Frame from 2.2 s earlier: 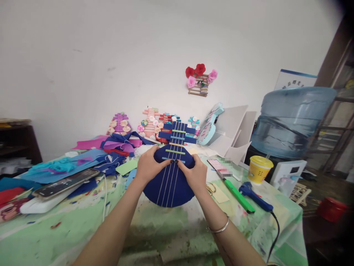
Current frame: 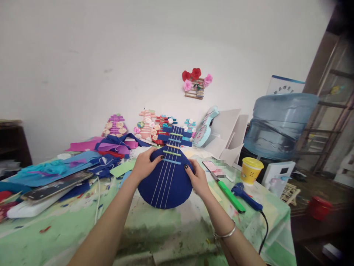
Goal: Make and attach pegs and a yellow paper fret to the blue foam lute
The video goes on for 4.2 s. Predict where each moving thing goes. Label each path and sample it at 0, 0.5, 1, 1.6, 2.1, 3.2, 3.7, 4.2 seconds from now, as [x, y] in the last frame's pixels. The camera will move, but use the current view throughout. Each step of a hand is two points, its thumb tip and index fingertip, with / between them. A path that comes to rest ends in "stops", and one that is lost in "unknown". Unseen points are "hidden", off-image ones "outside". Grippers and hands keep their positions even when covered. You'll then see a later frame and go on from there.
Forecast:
blue foam lute: [166, 177] [169, 174] [172, 152] [172, 158] [175, 160] [169, 158] [170, 159] [164, 155]
left hand: [163, 155]/[161, 152] [163, 149]/[162, 154] [156, 159]/[157, 158] [162, 164]/[163, 163] [164, 167]/[165, 165] [160, 164]/[160, 163] [160, 165]/[160, 161] [158, 163]/[157, 162]
right hand: [187, 165]/[185, 161] [191, 181]/[191, 179] [190, 158]/[188, 155] [184, 156]/[184, 153] [188, 156]/[187, 157] unknown

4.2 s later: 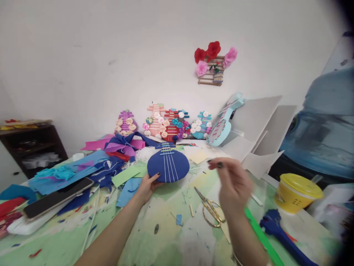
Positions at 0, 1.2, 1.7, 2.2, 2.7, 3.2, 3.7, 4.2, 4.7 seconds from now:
blue foam lute: [168, 163] [164, 165] [164, 157] [166, 164] [172, 158] [179, 165] [178, 166] [178, 166] [181, 165]
left hand: [160, 174]/[160, 171] [157, 173]/[156, 171] [157, 169]/[157, 168] [159, 173]/[157, 172] [159, 173]/[158, 168] [160, 169]/[152, 155] [169, 170]/[167, 154] [169, 169]/[167, 154] [166, 169]/[163, 164]

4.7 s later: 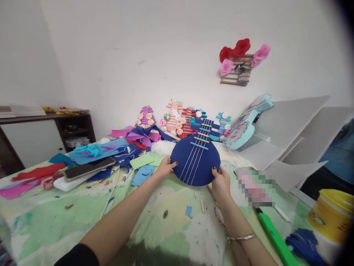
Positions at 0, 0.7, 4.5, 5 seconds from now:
blue foam lute: [196, 158] [181, 154] stops
light blue foam scrap: [143, 175] [143, 175] [139, 145] [139, 145]
left hand: [180, 161]/[177, 156] [153, 163]/[146, 161] [114, 141]/[118, 134] unknown
right hand: [212, 165]/[212, 163] [191, 174]/[191, 172] [183, 185]/[183, 183] [185, 185]/[183, 183]

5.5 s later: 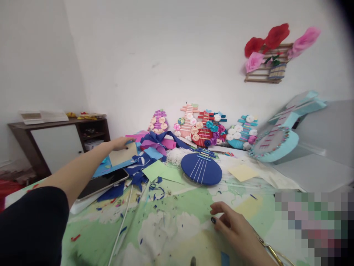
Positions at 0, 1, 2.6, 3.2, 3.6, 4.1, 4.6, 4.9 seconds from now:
pale yellow paper piece: [123, 154] hidden [239, 240] [246, 225] [256, 231] [239, 203] [239, 200] [235, 200]
right hand: [217, 220]/[212, 213] [220, 212]/[216, 204] [256, 198]/[253, 222] [245, 193]/[245, 208] [256, 197]/[262, 221] [253, 191]/[235, 189] [261, 194]/[236, 188] [244, 195]/[234, 195]

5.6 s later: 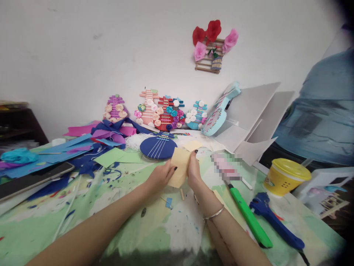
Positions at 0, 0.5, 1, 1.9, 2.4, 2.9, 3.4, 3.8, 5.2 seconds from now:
pale yellow paper piece: [179, 167] [177, 161] [174, 161] [175, 177] [177, 184] [177, 180] [176, 173] [176, 175] [169, 164]
left hand: [175, 167]/[174, 170] [173, 164]/[170, 170] [170, 162]/[162, 150] [173, 165]/[168, 179] [177, 169]/[177, 179] [175, 167]/[168, 181] [173, 164]/[167, 177] [173, 164]/[168, 177] [163, 156]/[158, 169]
right hand: [194, 150]/[182, 154] [192, 149]/[185, 151] [180, 158]/[179, 160] [180, 161]/[174, 162] [182, 153]/[184, 166] [185, 151]/[188, 158] [181, 155]/[179, 153] [183, 157]/[178, 156] [176, 159]/[173, 159]

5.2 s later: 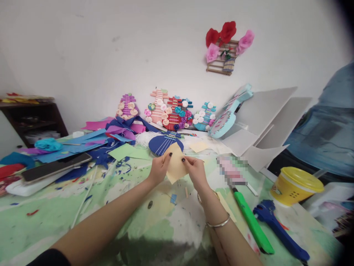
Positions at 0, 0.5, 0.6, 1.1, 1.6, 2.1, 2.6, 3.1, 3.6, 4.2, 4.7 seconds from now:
pale yellow paper piece: [176, 163] [177, 166] [177, 163] [178, 170] [180, 183] [175, 179] [177, 182] [173, 167] [172, 170] [167, 178] [178, 158]
left hand: [170, 154]/[165, 166] [176, 159]/[175, 169] [178, 160]/[176, 171] [176, 159]/[175, 163] [183, 166]/[183, 173] [178, 160]/[172, 169] [174, 157]/[176, 167] [165, 148]/[167, 158] [165, 147]/[165, 162] [157, 147]/[167, 155] [173, 156]/[173, 161]
right hand: [183, 159]/[179, 158] [179, 159]/[182, 163] [179, 159]/[181, 167] [185, 156]/[187, 155] [184, 155]/[190, 169] [183, 157]/[185, 154] [189, 154]/[193, 169] [183, 160]/[178, 161] [181, 158]/[184, 155] [168, 164]/[168, 178] [182, 156]/[182, 154]

